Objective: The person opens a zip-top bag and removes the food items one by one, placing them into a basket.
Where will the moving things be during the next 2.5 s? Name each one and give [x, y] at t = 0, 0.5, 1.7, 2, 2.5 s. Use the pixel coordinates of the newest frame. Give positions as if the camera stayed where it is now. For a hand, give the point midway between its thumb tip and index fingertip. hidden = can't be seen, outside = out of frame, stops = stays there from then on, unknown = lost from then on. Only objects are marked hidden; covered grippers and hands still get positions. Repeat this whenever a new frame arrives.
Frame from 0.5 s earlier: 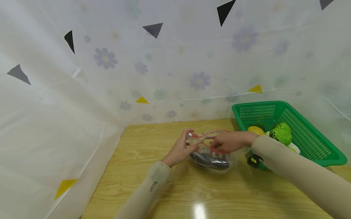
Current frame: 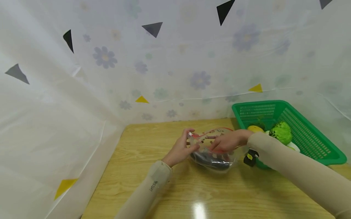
dark purple eggplant: [211, 161] [210, 159] [210, 159] [210, 158] [210, 144]
right hand: [211, 153] [214, 155] [213, 157] [212, 154] [216, 142]

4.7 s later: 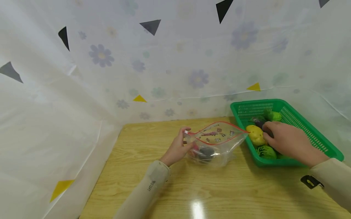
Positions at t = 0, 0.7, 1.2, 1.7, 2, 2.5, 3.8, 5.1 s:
dark purple eggplant: [263, 125] [272, 133] stops
dark avocado: [206, 154] [206, 154] [206, 154] [204, 153] [206, 150] [225, 139] hidden [305, 150]
right hand: [263, 135] [211, 142] [206, 149] [208, 152] [207, 151] [224, 140] unknown

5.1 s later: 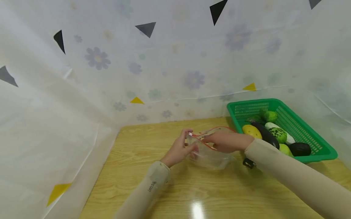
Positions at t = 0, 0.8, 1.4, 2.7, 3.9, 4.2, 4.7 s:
small red apple: [194, 153] [194, 153] [194, 153] [198, 151] [206, 146] [212, 145] [220, 139]
right hand: [208, 145] [201, 146] [200, 145] [198, 149] [206, 145] [211, 145] [221, 139]

